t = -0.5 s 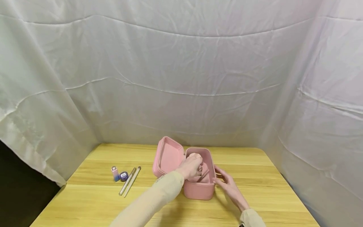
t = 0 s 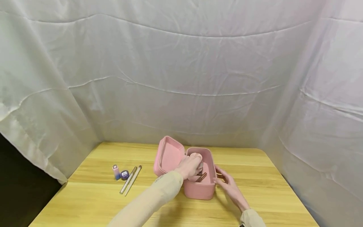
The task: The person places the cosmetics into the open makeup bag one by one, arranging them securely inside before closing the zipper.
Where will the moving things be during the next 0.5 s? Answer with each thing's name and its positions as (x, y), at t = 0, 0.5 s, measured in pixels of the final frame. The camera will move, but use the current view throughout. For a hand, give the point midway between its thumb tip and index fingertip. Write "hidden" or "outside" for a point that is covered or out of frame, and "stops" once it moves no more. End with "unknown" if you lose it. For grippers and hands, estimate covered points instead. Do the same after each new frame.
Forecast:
left hand: (198, 168) (198, 158)

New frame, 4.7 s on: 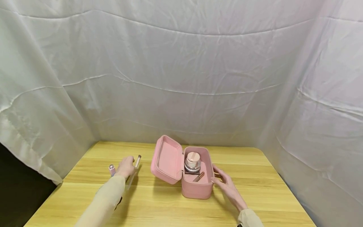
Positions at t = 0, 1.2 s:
white makeup brush with dark bristles: (135, 170) (138, 138)
left hand: (136, 166) (139, 134)

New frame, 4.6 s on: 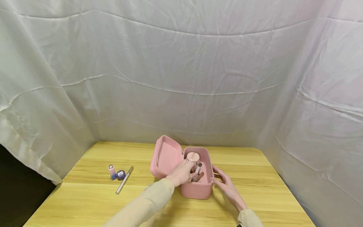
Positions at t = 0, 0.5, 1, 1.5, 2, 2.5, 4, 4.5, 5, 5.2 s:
white cosmetic pen with gold cap: (125, 180) (125, 180) (125, 180) (125, 180) (125, 180) (125, 180) (125, 180) (132, 171) stops
left hand: (197, 173) (194, 171) (195, 168) (192, 158) (152, 144) (135, 153) (130, 176) stops

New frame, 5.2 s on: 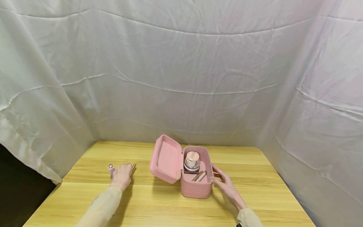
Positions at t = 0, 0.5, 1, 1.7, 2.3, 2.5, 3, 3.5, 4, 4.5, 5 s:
white cosmetic pen with gold cap: (132, 170) (130, 168) (133, 157) (131, 140) (152, 140) (162, 143) (180, 155) (190, 164) (193, 170) (193, 175) (193, 175)
left hand: (130, 174) (134, 167) (134, 154) (132, 138) (154, 137) (164, 141) (182, 153) (192, 161) (195, 170) (194, 177) (193, 178)

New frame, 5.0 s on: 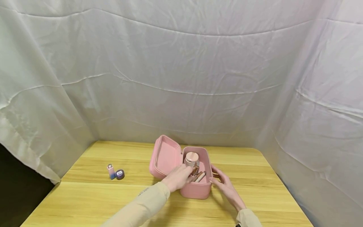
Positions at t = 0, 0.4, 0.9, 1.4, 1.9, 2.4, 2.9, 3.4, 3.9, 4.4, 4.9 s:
left hand: (192, 178) (192, 178) (192, 177) (192, 178) (197, 171) (180, 152) (149, 139) (133, 145) (130, 168) (125, 171) (123, 171)

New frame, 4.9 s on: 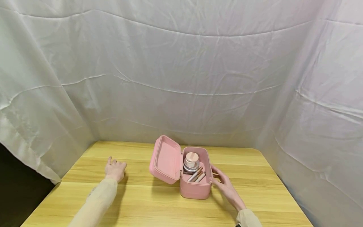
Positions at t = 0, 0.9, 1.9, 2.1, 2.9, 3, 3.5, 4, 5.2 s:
small purple jar with white label: hidden (126, 155) (146, 142) (154, 142) (178, 150) (181, 152) (194, 161) (201, 172) (203, 179)
left hand: (123, 171) (128, 152) (148, 140) (156, 141) (181, 150) (184, 152) (196, 161) (205, 173) (205, 176)

